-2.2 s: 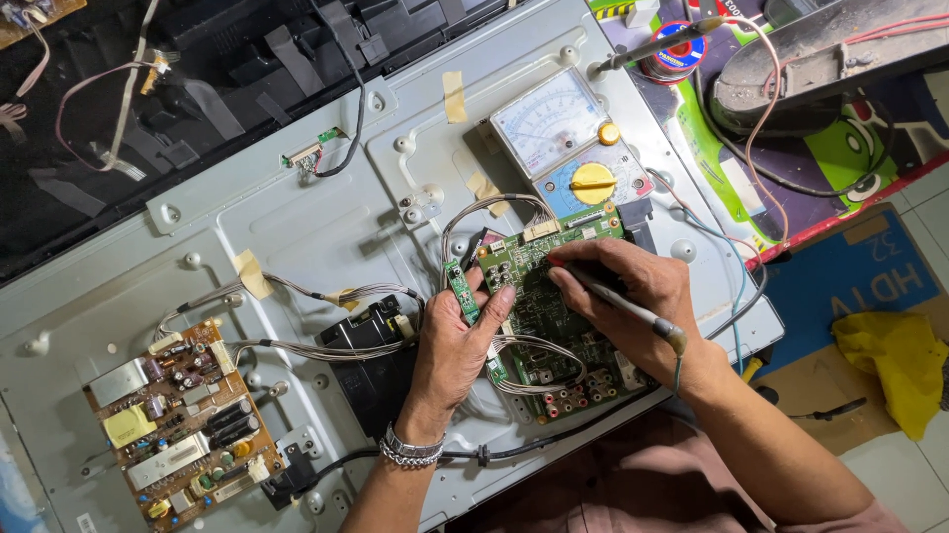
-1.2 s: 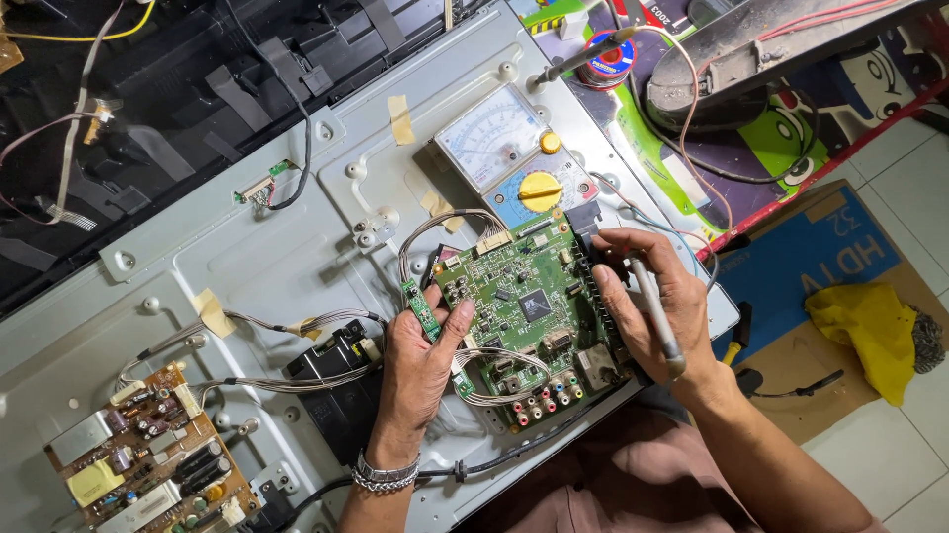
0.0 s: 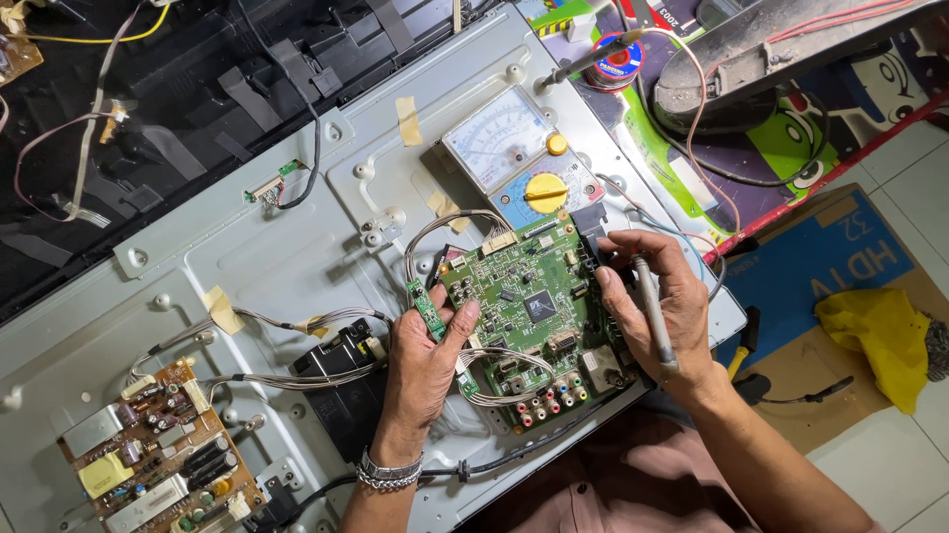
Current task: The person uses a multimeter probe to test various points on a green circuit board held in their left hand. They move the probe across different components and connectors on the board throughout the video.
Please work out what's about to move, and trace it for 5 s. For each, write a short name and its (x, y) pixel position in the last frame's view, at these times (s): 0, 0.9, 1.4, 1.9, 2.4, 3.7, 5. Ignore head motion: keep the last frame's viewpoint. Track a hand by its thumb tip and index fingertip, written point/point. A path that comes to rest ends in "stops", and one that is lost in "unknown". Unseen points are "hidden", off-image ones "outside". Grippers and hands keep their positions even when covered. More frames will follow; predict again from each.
gray multimeter probe with red tip: (651, 306) (688, 289) (665, 259) (644, 272) (641, 279) stops
left hand: (470, 306)/(454, 289) (472, 307)/(459, 313) (472, 308)/(454, 292) (471, 304)/(460, 285) (476, 307)/(454, 283) stops
right hand: (597, 271)/(611, 236) (647, 252)/(626, 218) (623, 224)/(606, 208) (607, 238)/(600, 218) stops

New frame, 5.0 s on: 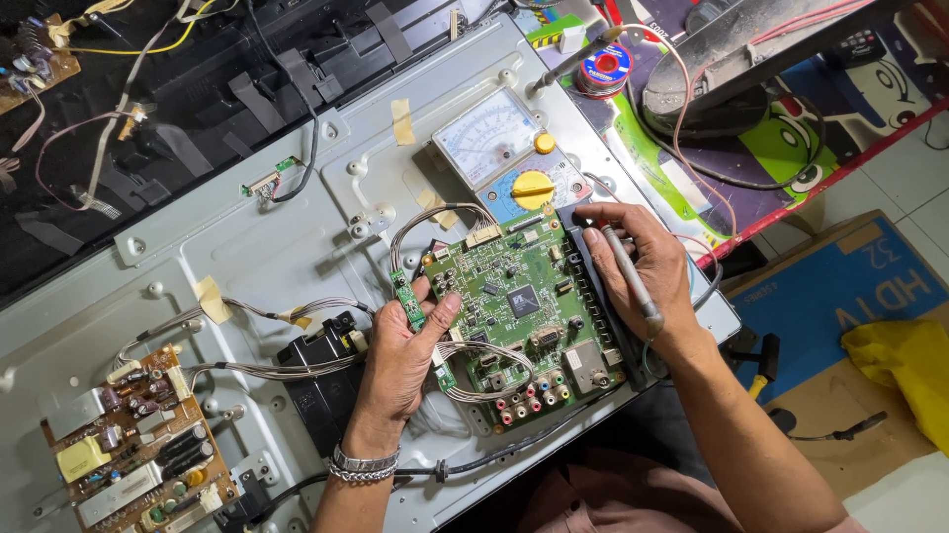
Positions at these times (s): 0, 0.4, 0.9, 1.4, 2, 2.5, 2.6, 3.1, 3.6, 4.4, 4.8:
gray multimeter probe with red tip: (627, 269) (627, 271) (627, 269) (627, 271) (662, 263) (645, 301) (643, 297) (642, 294) (648, 302) (642, 309) (641, 308)
right hand: (587, 229)/(580, 207) (585, 227)/(580, 207) (586, 228)/(580, 207) (586, 228)/(580, 208) (609, 219)/(614, 197) (592, 266)/(582, 247) (585, 267)/(576, 250) (586, 266)/(571, 257) (588, 276)/(573, 268) (583, 285)/(568, 280) (580, 287)/(565, 281)

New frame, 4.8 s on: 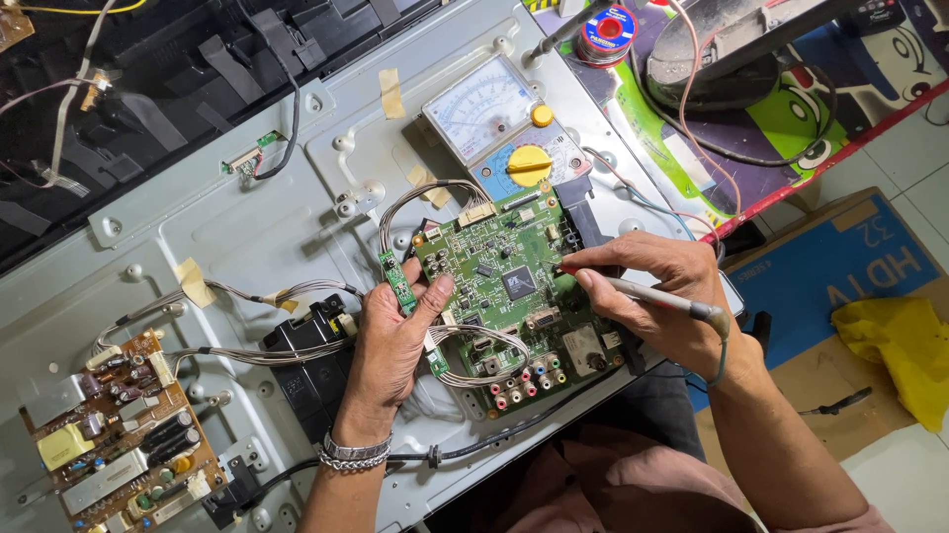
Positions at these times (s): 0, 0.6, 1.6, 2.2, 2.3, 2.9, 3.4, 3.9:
gray multimeter probe with red tip: (642, 292) (625, 298) (621, 299) (620, 298) (620, 298) (619, 297) (631, 297) (606, 298)
right hand: (578, 269)/(563, 263) (567, 272)/(552, 263) (566, 273)/(553, 258) (563, 271)/(551, 257) (563, 271)/(550, 258) (563, 268)/(550, 255) (571, 264)/(559, 246) (543, 265)/(530, 253)

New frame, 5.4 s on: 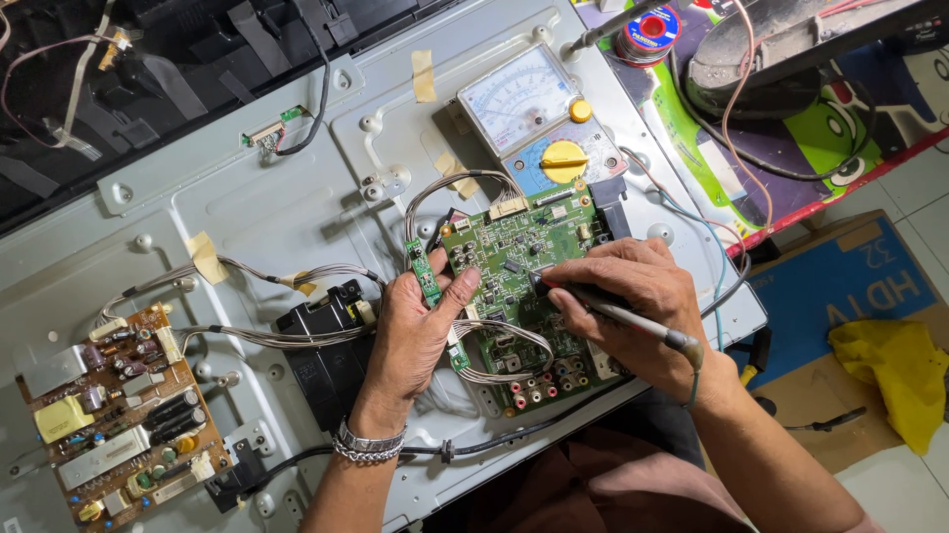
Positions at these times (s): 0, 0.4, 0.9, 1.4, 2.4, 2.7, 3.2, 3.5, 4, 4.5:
gray multimeter probe with red tip: (617, 312) (616, 313) (705, 288) (681, 295) (612, 368) (608, 365) (604, 369) (608, 376) (641, 330) (617, 335)
left hand: (462, 280)/(454, 250) (463, 280)/(455, 250) (467, 275)/(461, 244) (468, 275)/(460, 245) (471, 276)/(461, 264) (471, 277)/(454, 278) (472, 275)/(440, 304) (473, 273)/(430, 320) (473, 274)/(464, 272) (474, 274)/(466, 270)
right hand: (559, 284)/(549, 275) (559, 283)/(549, 277) (671, 232)/(647, 207) (619, 251)/(634, 213) (553, 327)/(553, 309) (552, 320)/(550, 306) (540, 326)/(544, 312) (548, 335)/(552, 325) (588, 291)/(590, 273) (560, 305)/(557, 287)

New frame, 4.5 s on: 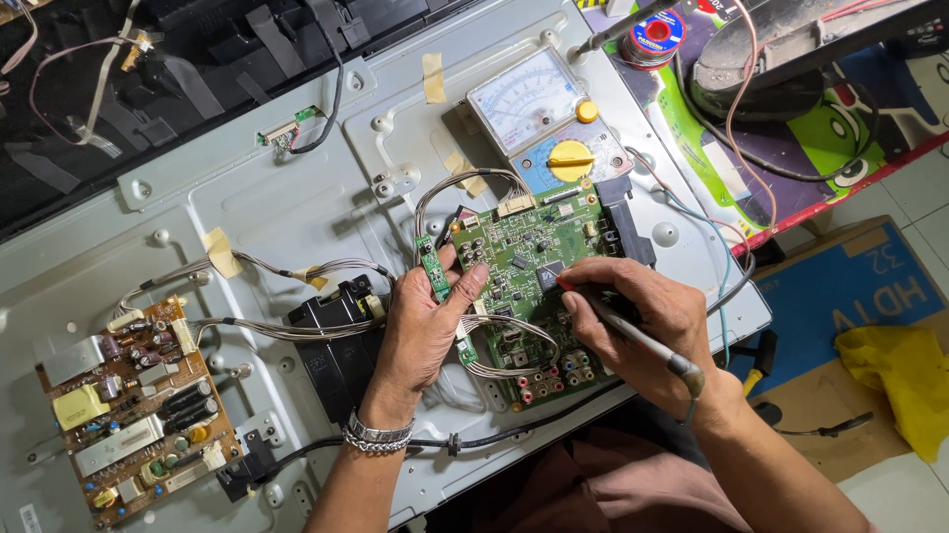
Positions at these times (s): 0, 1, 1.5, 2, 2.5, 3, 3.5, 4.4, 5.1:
gray multimeter probe with red tip: (626, 327) (615, 326) (617, 325) (619, 322) (617, 320) (617, 320) (619, 319) (622, 289) (637, 306)
left hand: (484, 269)/(476, 266) (483, 269)/(477, 270) (478, 269)/(471, 242) (476, 269)/(471, 239) (478, 269)/(472, 240) (478, 268)/(472, 239) (476, 265)/(468, 238) (478, 263)/(469, 239) (479, 268)/(471, 247)
right hand: (569, 298)/(566, 280) (560, 296)/(550, 283) (563, 292)/(552, 283) (566, 291)/(554, 280) (564, 289)/(553, 280) (565, 289)/(553, 278) (565, 289)/(554, 275) (565, 249)/(558, 242) (577, 263)/(573, 251)

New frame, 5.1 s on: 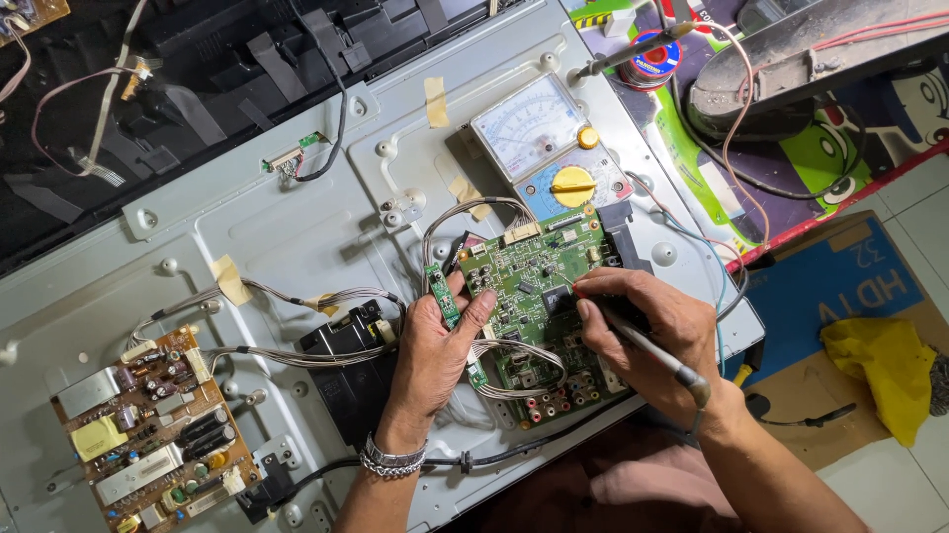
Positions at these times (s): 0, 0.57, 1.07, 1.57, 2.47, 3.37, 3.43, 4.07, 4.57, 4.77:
gray multimeter probe with red tip: (639, 339) (634, 335) (633, 334) (632, 337) (634, 346) (623, 398) stops
right hand: (581, 298)/(577, 285) (577, 292)/(573, 282) (576, 293)/(572, 286) (575, 294)/(573, 285) (577, 306)/(575, 298) (572, 388)/(559, 325) (572, 390)/(559, 323) (576, 396)/(558, 321) (574, 396)/(553, 315) (575, 392)/(553, 314)

